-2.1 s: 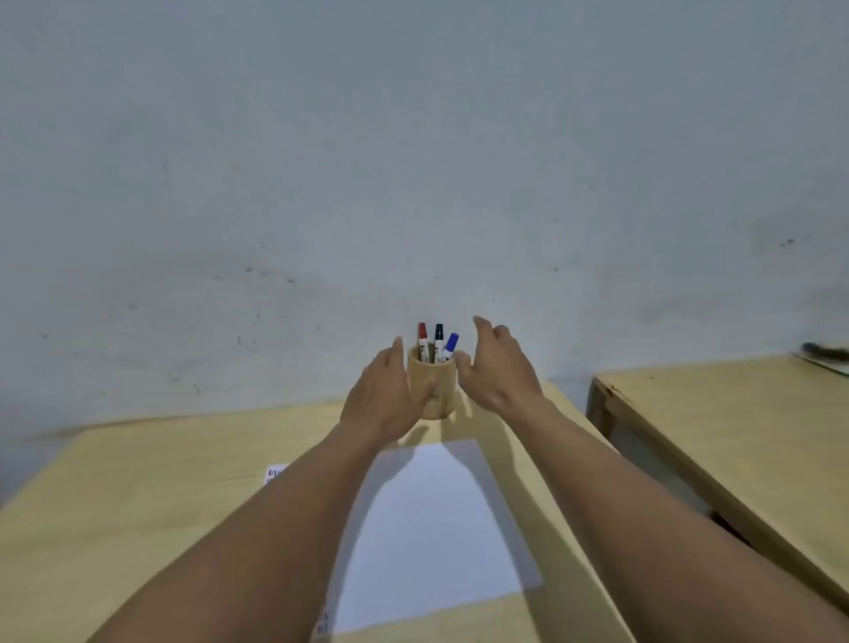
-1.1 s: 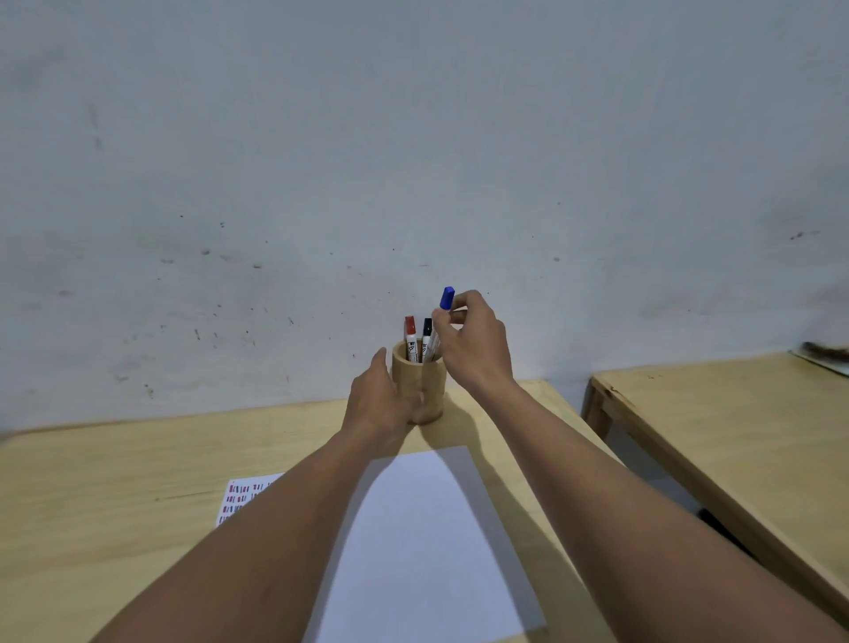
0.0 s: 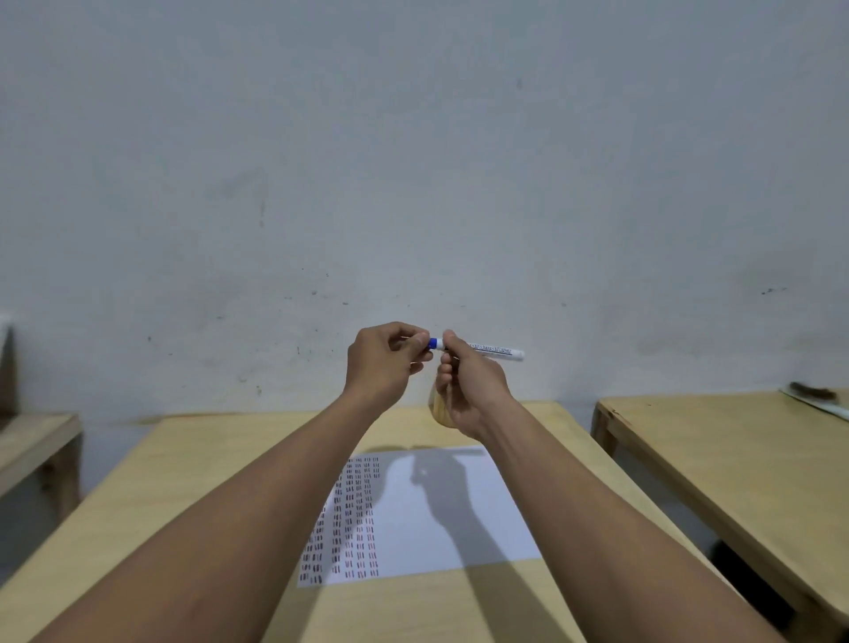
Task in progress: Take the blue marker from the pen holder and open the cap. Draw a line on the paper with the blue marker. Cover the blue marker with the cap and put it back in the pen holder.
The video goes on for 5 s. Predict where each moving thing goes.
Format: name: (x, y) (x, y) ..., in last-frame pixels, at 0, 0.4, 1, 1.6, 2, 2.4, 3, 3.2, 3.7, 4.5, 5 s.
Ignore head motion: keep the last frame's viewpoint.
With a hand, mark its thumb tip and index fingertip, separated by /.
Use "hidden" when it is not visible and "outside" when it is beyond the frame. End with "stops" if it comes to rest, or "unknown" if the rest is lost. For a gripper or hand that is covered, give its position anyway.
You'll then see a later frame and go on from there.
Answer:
blue whiteboard marker: (475, 350) (439, 371) (419, 402) (415, 444) (410, 446) (409, 446) (413, 430) (409, 433) (408, 431) (424, 415) (425, 401)
blue marker cap: (432, 343) (363, 386) (325, 429) (291, 467) (291, 467) (291, 467) (291, 467) (294, 464) (336, 438) (380, 413) (405, 379)
left hand: (420, 338)/(425, 341) (357, 375)/(362, 383) (289, 465)/(281, 471) (286, 505)/(285, 476) (288, 506)/(285, 475) (287, 508)/(286, 476) (291, 467)/(286, 437) (293, 464)/(300, 447) (327, 432)/(330, 431) (372, 403)/(376, 407) (400, 356)/(405, 366)
right hand: (443, 334)/(437, 348) (406, 367)/(406, 375) (387, 407)/(385, 416) (386, 456)/(392, 470) (382, 460)/(388, 480) (383, 463)/(390, 483) (379, 435)/(390, 444) (389, 437)/(386, 446) (395, 425)/(390, 434) (408, 399)/(407, 413) (423, 405)/(425, 406)

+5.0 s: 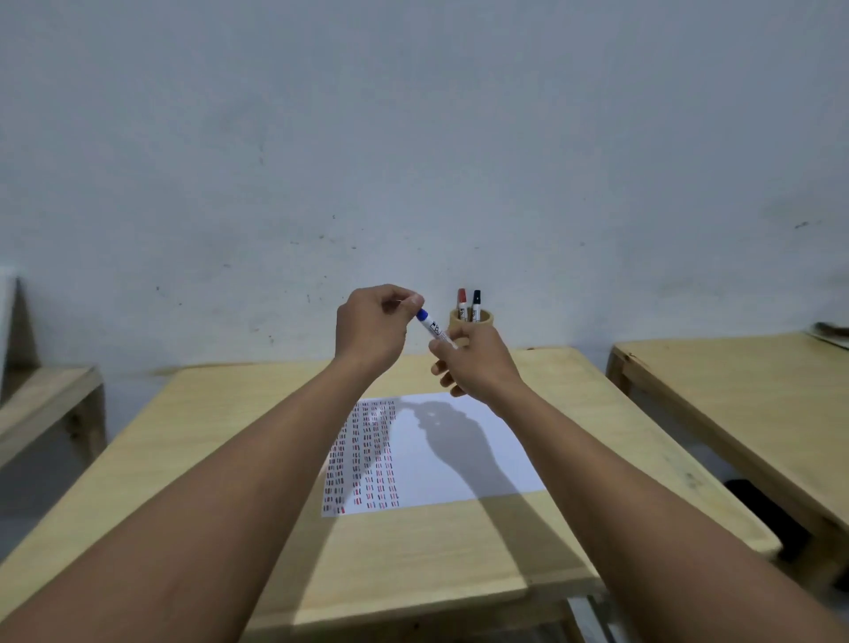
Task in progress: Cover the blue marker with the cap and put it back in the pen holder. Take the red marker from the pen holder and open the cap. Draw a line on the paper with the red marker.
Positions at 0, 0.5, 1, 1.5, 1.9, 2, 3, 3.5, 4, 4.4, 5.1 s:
blue whiteboard marker: (442, 337) (489, 274) (478, 302) hidden hidden hidden hidden (487, 314) stops
blue marker cap: (421, 314) (496, 240) (483, 280) hidden hidden hidden hidden (491, 303) stops
red whiteboard marker: (462, 312) (462, 312) (462, 312) (463, 301) (462, 306) (461, 306) (449, 302) (454, 309) (424, 321) (417, 347) (431, 377)
red marker cap: (462, 296) (462, 296) (462, 296) (464, 293) (460, 295) (459, 295) (426, 294) (402, 302) (358, 324) (340, 360) (313, 411)
left hand: (415, 291)/(420, 302) (451, 318)/(434, 311) (485, 337)/(452, 321) (466, 353)/(463, 336) (454, 353)/(462, 332) (455, 353)/(461, 331) (424, 292)/(426, 278) (395, 297)/(401, 293) (348, 316)/(358, 327) (312, 400)/(316, 396) (309, 440)/(300, 414)
right hand: (439, 342)/(441, 344) (487, 271)/(484, 276) (478, 302)/(482, 317) (471, 298)/(467, 305) (466, 294)/(473, 305) (465, 297)/(473, 306) (447, 299)/(440, 298) (418, 303)/(410, 325) (389, 314)/(380, 325) (382, 355)/(375, 361) (401, 392)/(408, 400)

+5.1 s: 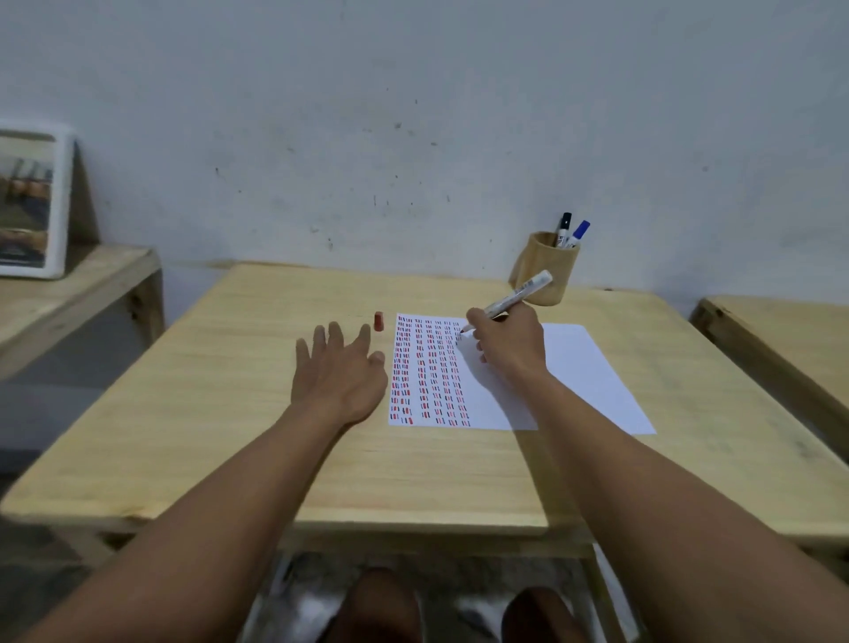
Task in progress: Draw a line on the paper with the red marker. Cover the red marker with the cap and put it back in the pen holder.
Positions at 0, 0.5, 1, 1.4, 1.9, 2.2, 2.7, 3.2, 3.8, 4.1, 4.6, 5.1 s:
red whiteboard marker: (507, 301) (505, 309) (502, 310) (516, 300) (506, 296) (514, 276) (546, 259) (550, 247) (586, 210) (589, 192) (556, 224) (561, 238)
red marker cap: (378, 321) (378, 321) (378, 321) (378, 321) (412, 297) (437, 279) (487, 253) (524, 231) (595, 165) (632, 142) (578, 197) (583, 218)
black marker cap: (565, 220) (565, 220) (565, 220) (565, 220) (565, 220) (565, 220) (565, 220) (565, 220) (565, 220) (565, 220) (565, 220) (573, 200)
left hand: (373, 349)/(362, 323) (379, 354)/(371, 324) (379, 354)/(371, 325) (376, 315)/(362, 289) (387, 306)/(392, 305) (426, 273)/(434, 274) (473, 249)/(479, 256) (510, 225)/(524, 232) (527, 189)/(535, 191) (559, 259)/(522, 226) (549, 262)/(531, 258) (561, 271)/(534, 254)
right hand: (474, 312)/(478, 323) (471, 322)/(474, 339) (470, 326)/(474, 340) (477, 303)/(484, 313) (477, 301)/(475, 310) (491, 273)/(487, 280) (515, 248)/(511, 260) (543, 234)/(559, 231) (591, 210)/(583, 230) (599, 178)/(591, 194) (548, 231)/(558, 241) (586, 221)/(575, 231)

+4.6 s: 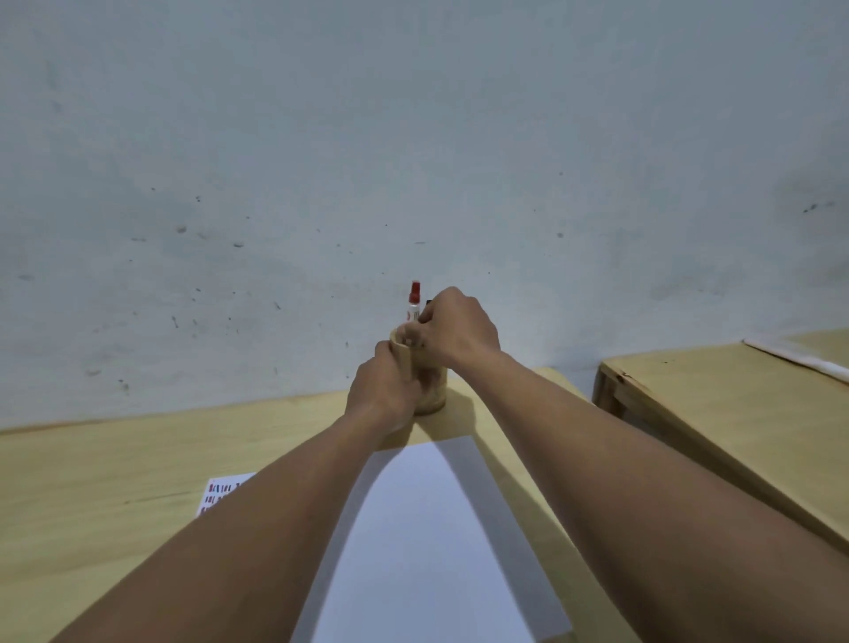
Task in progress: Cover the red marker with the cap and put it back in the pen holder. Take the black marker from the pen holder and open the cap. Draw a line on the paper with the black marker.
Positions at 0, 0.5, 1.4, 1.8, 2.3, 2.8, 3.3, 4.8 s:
red whiteboard marker: (413, 318) (422, 336) stops
red marker cap: (415, 292) (434, 317) stops
black whiteboard marker: (429, 330) (433, 331) (420, 290) (408, 280) (357, 321) (358, 348) (328, 371) (354, 456)
black marker cap: (428, 304) (429, 283) (430, 241) (394, 225) (319, 317) (257, 347) (153, 437) (153, 523)
left hand: (414, 363)/(396, 359) (430, 372)/(399, 353) (432, 374)/(387, 352) (322, 334)/(327, 296) (291, 306)/(307, 304) (225, 333)/(245, 340) (145, 418)/(146, 430) (125, 594)/(140, 526)
right hand: (405, 327)/(419, 338) (443, 311)/(437, 322) (428, 250)/(432, 255) (401, 239)/(398, 229) (351, 318)/(347, 308) (273, 328)/(264, 356) (244, 377)/(241, 400) (301, 493)/(311, 520)

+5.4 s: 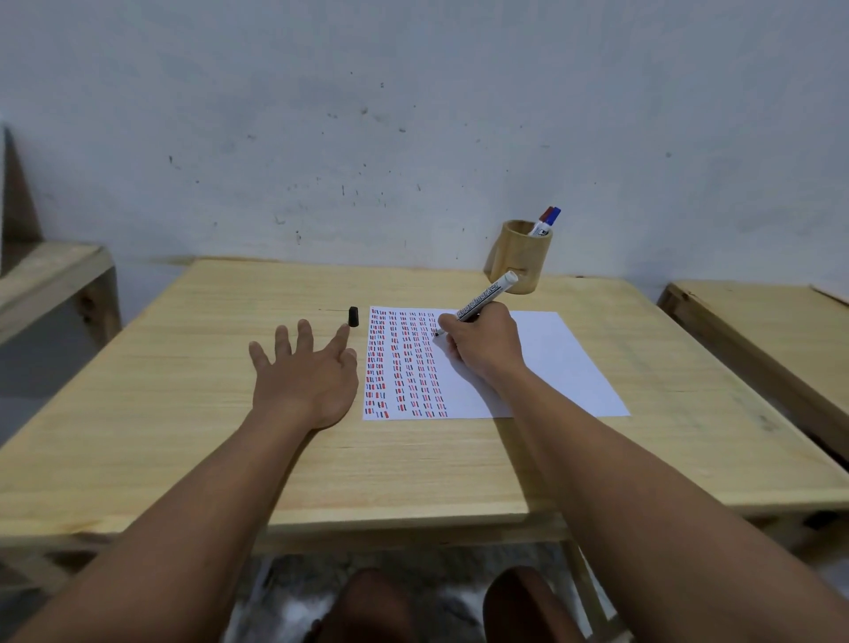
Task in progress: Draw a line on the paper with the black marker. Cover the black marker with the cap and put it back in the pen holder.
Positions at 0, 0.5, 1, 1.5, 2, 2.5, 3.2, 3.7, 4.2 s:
black whiteboard marker: (479, 301) (497, 286) (486, 285) (501, 252) (515, 243) (531, 228) (559, 181) (531, 217) (551, 219)
black marker cap: (353, 317) (353, 317) (373, 295) (427, 252) (449, 238) (497, 209) (581, 137) (540, 196) hidden
left hand: (347, 349)/(341, 320) (343, 313)/(330, 285) (361, 289)/(369, 289) (415, 251)/(421, 255) (439, 239)/(444, 244) (490, 201)/(503, 205) (526, 249)/(496, 221) (518, 260)/(508, 244) (521, 263)/(490, 232)
right hand: (447, 321)/(454, 337) (454, 292)/(466, 304) (461, 284)/(458, 291) (469, 244)/(467, 253) (479, 233)/(483, 242) (526, 246)/(515, 229) (566, 167)/(562, 167) (535, 213)/(535, 227) (567, 205)/(555, 212)

